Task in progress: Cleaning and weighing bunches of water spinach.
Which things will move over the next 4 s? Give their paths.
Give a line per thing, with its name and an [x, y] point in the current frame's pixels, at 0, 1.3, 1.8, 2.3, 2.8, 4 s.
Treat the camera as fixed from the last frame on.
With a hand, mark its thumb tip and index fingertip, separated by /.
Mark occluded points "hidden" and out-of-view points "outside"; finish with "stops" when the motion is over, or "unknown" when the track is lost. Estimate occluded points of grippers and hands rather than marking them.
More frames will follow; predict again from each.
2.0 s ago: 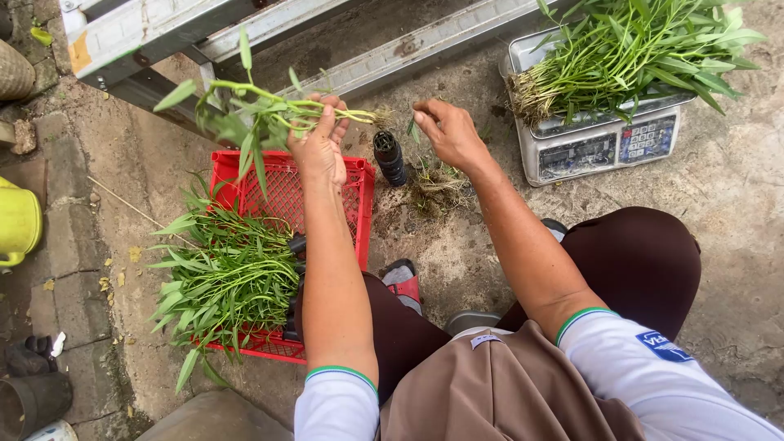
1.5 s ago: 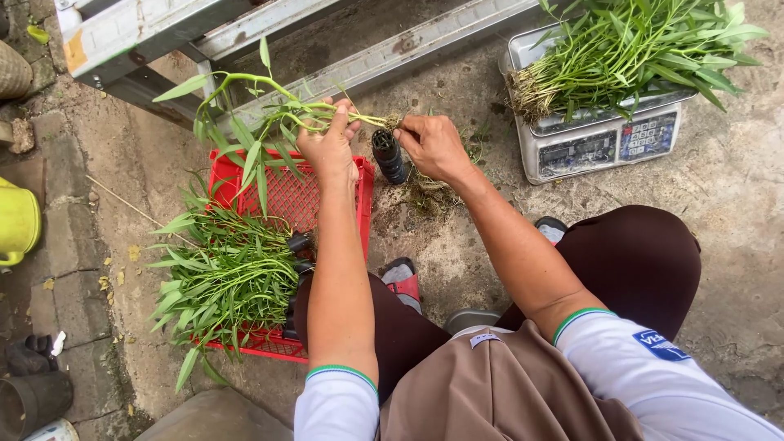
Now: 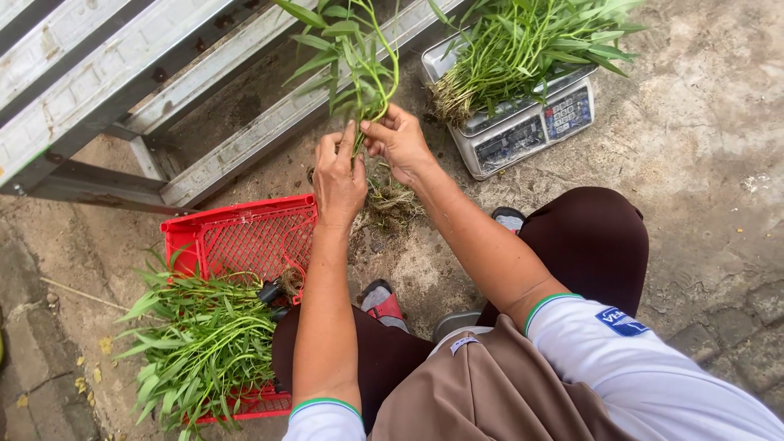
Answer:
small water spinach bunch: [361, 71] [513, 51] [518, 43] [518, 43] hidden hidden
left hand: [358, 158]/[352, 121] [342, 153]/[333, 138] [314, 147]/[304, 133] [304, 144]/[294, 130] [241, 151]/[238, 142] [269, 284]/[281, 285]
right hand: [362, 124]/[363, 114] [476, 64]/[534, 59] [395, 161]/[394, 142] [390, 184]/[385, 169] [376, 206]/[380, 191] [401, 231]/[406, 216]

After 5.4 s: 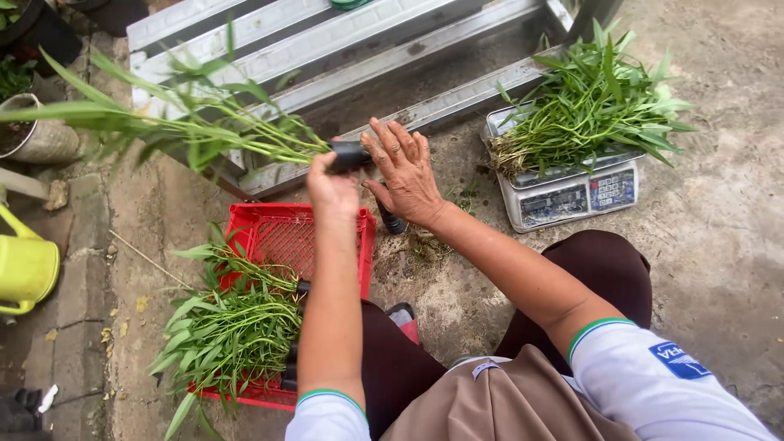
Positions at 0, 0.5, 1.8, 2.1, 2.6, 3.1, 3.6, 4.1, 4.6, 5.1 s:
large water spinach bunch: [208, 125] [261, 153] [261, 159] [253, 140] [263, 189] [253, 165] [257, 125] [252, 152] [256, 138] [260, 148]
black plastic net pot: [349, 156] [355, 181] [354, 179] [355, 172] [359, 180] [355, 178] [351, 169] [353, 171] [360, 170] [338, 169]
left hand: [330, 154]/[329, 141] [326, 159]/[340, 166] [321, 164]/[341, 163] [317, 151]/[335, 159] [326, 179]/[342, 171] [321, 169]/[340, 165] [314, 143]/[331, 151] [314, 157]/[332, 160] [320, 150]/[338, 156] [301, 149]/[320, 155]
right hand: [367, 184]/[366, 133] [380, 189]/[364, 160] [377, 187]/[397, 185] [389, 167]/[401, 194] [387, 188]/[386, 148] [396, 184]/[389, 165] [386, 168]/[398, 187] [382, 192]/[383, 155] [391, 173]/[398, 188] [396, 199]/[406, 213]

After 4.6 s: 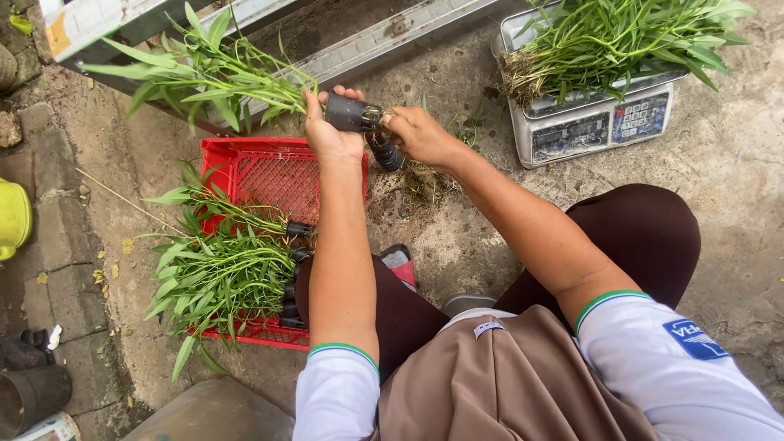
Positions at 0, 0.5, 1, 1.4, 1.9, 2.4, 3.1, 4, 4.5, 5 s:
large water spinach bunch: [223, 80] [228, 93] [216, 77] [198, 73] [205, 73] [208, 68] [154, 153] [160, 123] [153, 102] [159, 80]
black plastic net pot: [350, 115] [325, 115] [341, 114] [347, 117] [364, 123] [374, 123] [398, 107] [364, 94] [341, 85] [315, 75]
stack of black net pots: [386, 152] [386, 152] [386, 152] [386, 152] [386, 152] [386, 152] [386, 152] [371, 130] [341, 102] [324, 94]
left hand: [302, 92]/[323, 99] [278, 92]/[300, 100] [289, 91]/[313, 99] [290, 91]/[314, 100] [312, 102]/[333, 107] [330, 97]/[346, 104] [235, 126]/[261, 124] [256, 115]/[281, 119] [262, 113]/[289, 118] [293, 104]/[303, 104]
right hand: [386, 120]/[395, 136] [393, 151]/[403, 167] [405, 136]/[408, 130] [385, 131]/[387, 141] [384, 168]/[396, 132] [392, 132]/[391, 106] [395, 114]/[410, 94] [360, 107]/[373, 79] [336, 86]/[342, 56] [330, 79]/[340, 53]

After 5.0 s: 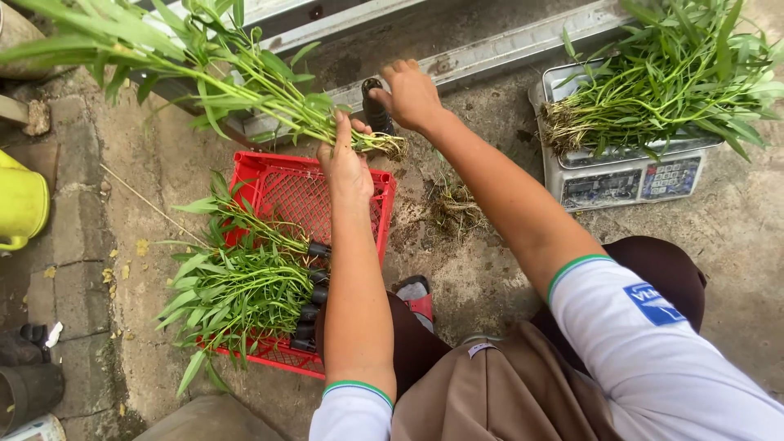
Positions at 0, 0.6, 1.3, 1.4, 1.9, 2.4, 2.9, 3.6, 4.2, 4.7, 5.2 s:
large water spinach bunch: [214, 76] [275, 128] [341, 72] [353, 74] [334, 77] [335, 80] [254, 88] [367, 70] [343, 84] [332, 88] [322, 87]
left hand: [339, 114]/[347, 115] [373, 114]/[385, 115] [376, 126]/[390, 103] [384, 121]/[392, 106] [382, 119]/[387, 114] [396, 125]/[394, 110] [341, 118]/[326, 99] [410, 131]/[407, 101] [369, 120]/[373, 108] [358, 117]/[359, 106] [349, 120]/[352, 109]
right hand: [372, 93]/[385, 70] [430, 123]/[434, 128] [424, 147]/[420, 154] [417, 154]/[420, 159] [425, 150]/[429, 127] [438, 123]/[436, 127] [464, 120]/[461, 117] [431, 142]/[431, 134] [422, 169]/[423, 167] [425, 164]/[434, 150] [416, 169]/[425, 166]

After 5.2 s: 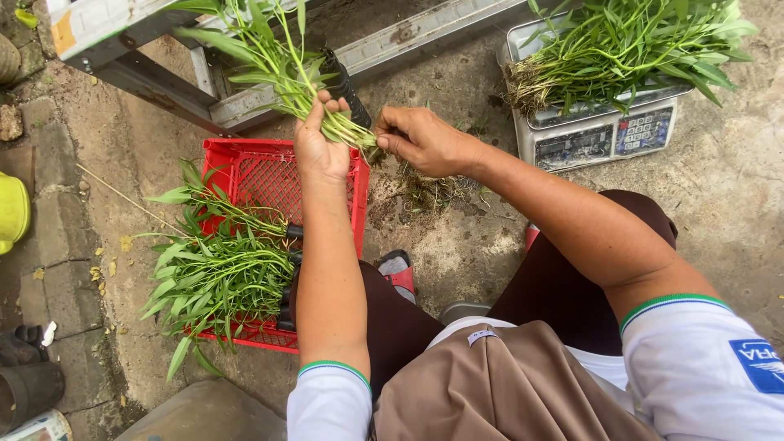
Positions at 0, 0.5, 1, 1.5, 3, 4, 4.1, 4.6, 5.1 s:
large water spinach bunch: [282, 67] [280, 64] [263, 64] [276, 79] [255, 109] [302, 62] [312, 59] [344, 33] [363, 33]
left hand: [313, 99]/[316, 88] [296, 96]/[321, 78] [341, 95]/[331, 66] [361, 100]/[348, 77] [329, 91]/[327, 87] [387, 101]/[384, 100] [383, 102]/[380, 98] [369, 109]/[357, 91] [364, 116]/[346, 84]
right hand: [379, 143]/[387, 140] [374, 148]/[382, 123] [402, 127]/[385, 104] [384, 118]/[399, 111] [386, 127]/[390, 120] [416, 150]/[419, 150] [412, 165]/[415, 165] [422, 90]/[426, 85] [464, 25]/[458, 24]

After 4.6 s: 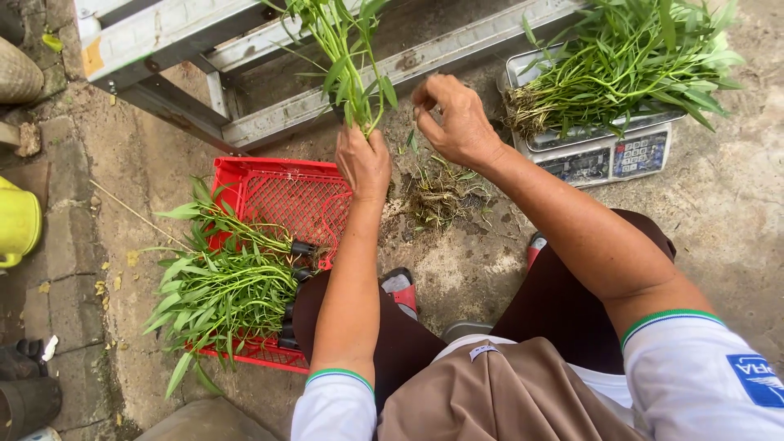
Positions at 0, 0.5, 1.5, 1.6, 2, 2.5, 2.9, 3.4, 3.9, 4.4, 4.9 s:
large water spinach bunch: [345, 59] [363, 58] [399, 70] [403, 71] [387, 64] [378, 63] [385, 68] [347, 62] [350, 65] [384, 77] [422, 83]
left hand: [369, 128]/[357, 111] [365, 135]/[347, 105] [376, 134]/[367, 101] [377, 135]/[370, 100] [374, 136]/[361, 99] [367, 137]/[353, 101] [370, 135]/[356, 97] [356, 129]/[349, 105] [364, 123]/[364, 109] [392, 133]/[398, 112] [409, 145]/[417, 134]
right hand: [419, 110]/[422, 105] [456, 50]/[451, 49] unknown

